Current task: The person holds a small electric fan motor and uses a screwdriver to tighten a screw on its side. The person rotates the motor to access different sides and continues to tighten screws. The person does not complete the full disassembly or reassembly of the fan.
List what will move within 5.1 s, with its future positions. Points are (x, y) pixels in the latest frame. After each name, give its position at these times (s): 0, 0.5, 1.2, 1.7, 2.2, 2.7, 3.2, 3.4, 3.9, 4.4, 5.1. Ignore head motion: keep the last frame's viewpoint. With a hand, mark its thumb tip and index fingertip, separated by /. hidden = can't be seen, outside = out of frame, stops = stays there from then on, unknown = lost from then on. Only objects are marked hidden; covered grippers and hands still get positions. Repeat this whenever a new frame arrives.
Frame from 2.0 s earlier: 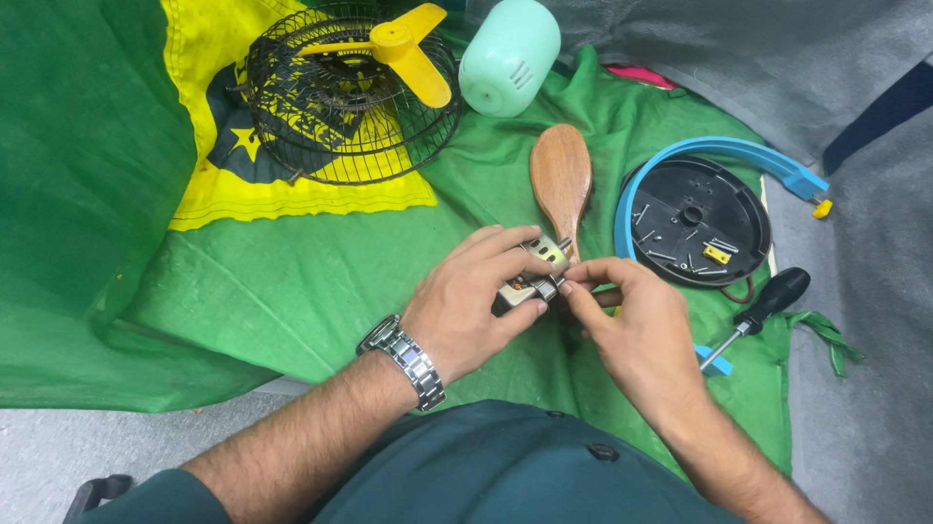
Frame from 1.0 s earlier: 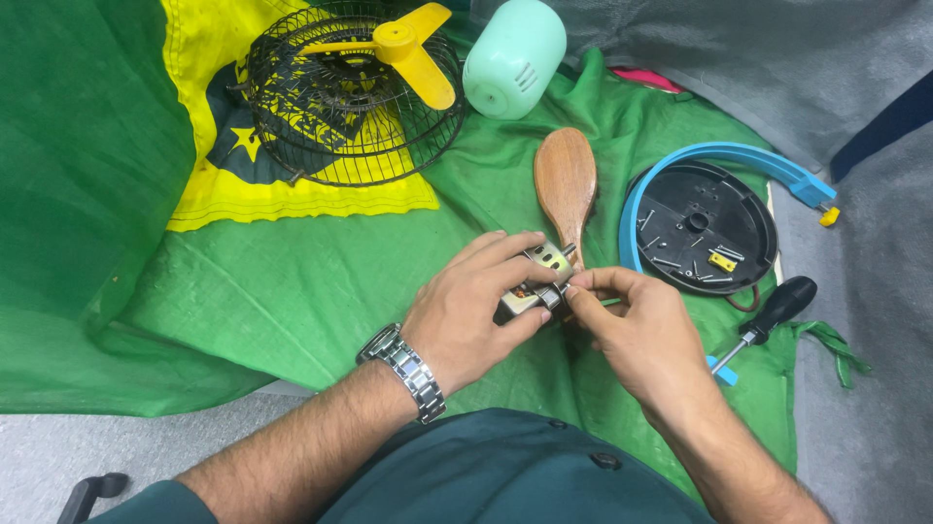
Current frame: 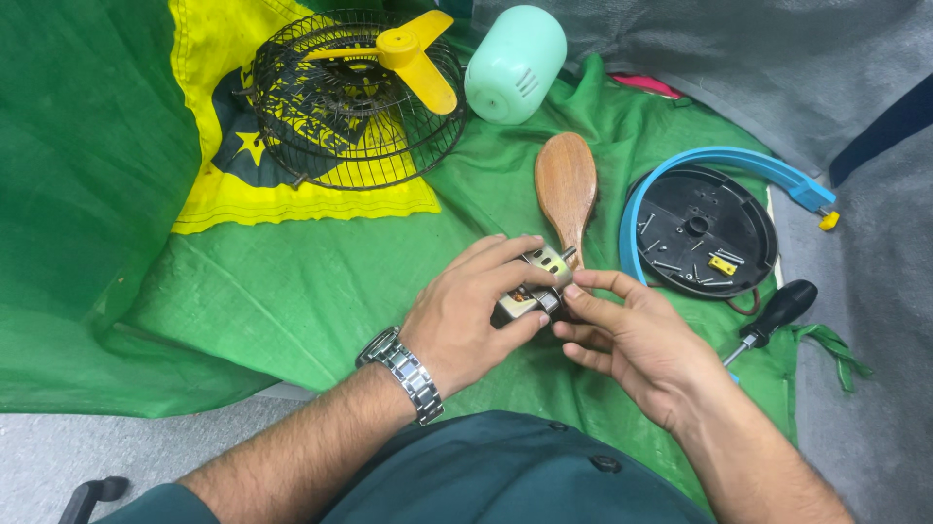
right hand: (575, 291)/(569, 281) (568, 298)/(568, 293) (572, 300)/(575, 297) stops

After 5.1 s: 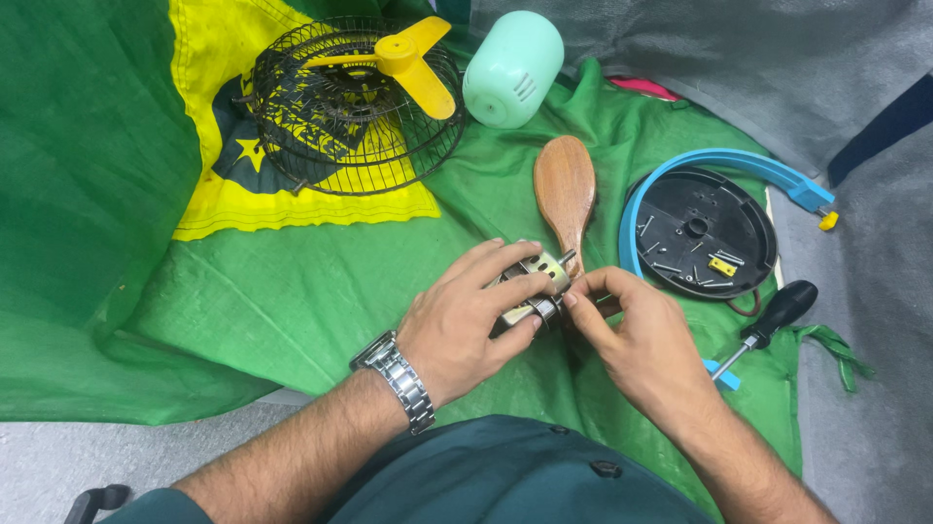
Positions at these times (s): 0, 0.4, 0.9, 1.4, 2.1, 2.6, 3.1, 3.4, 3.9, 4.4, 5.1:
right hand: (569, 300)/(578, 295) (568, 299)/(577, 292) (563, 292)/(578, 294) (569, 304)/(578, 296) (572, 305)/(573, 298) (565, 297)/(580, 298) (560, 284)/(583, 283) stops

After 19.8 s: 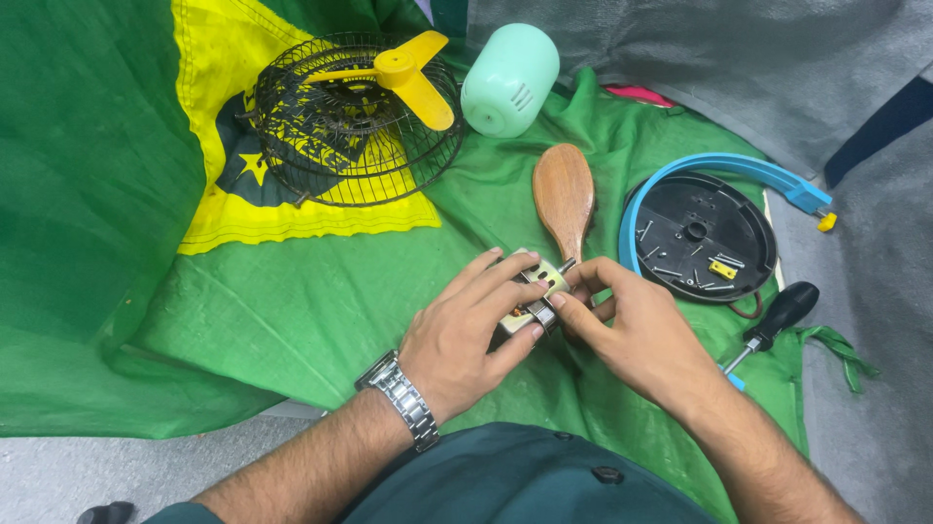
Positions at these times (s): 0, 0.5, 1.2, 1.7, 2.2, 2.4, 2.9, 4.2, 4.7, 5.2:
right hand: (558, 303)/(565, 288) (560, 307)/(565, 290) (556, 303)/(565, 290) (557, 303)/(565, 288) (557, 302)/(563, 287) (561, 304)/(564, 290) (556, 303)/(561, 286) (553, 299)/(564, 283) (567, 316)/(566, 298) (567, 319)/(556, 304)

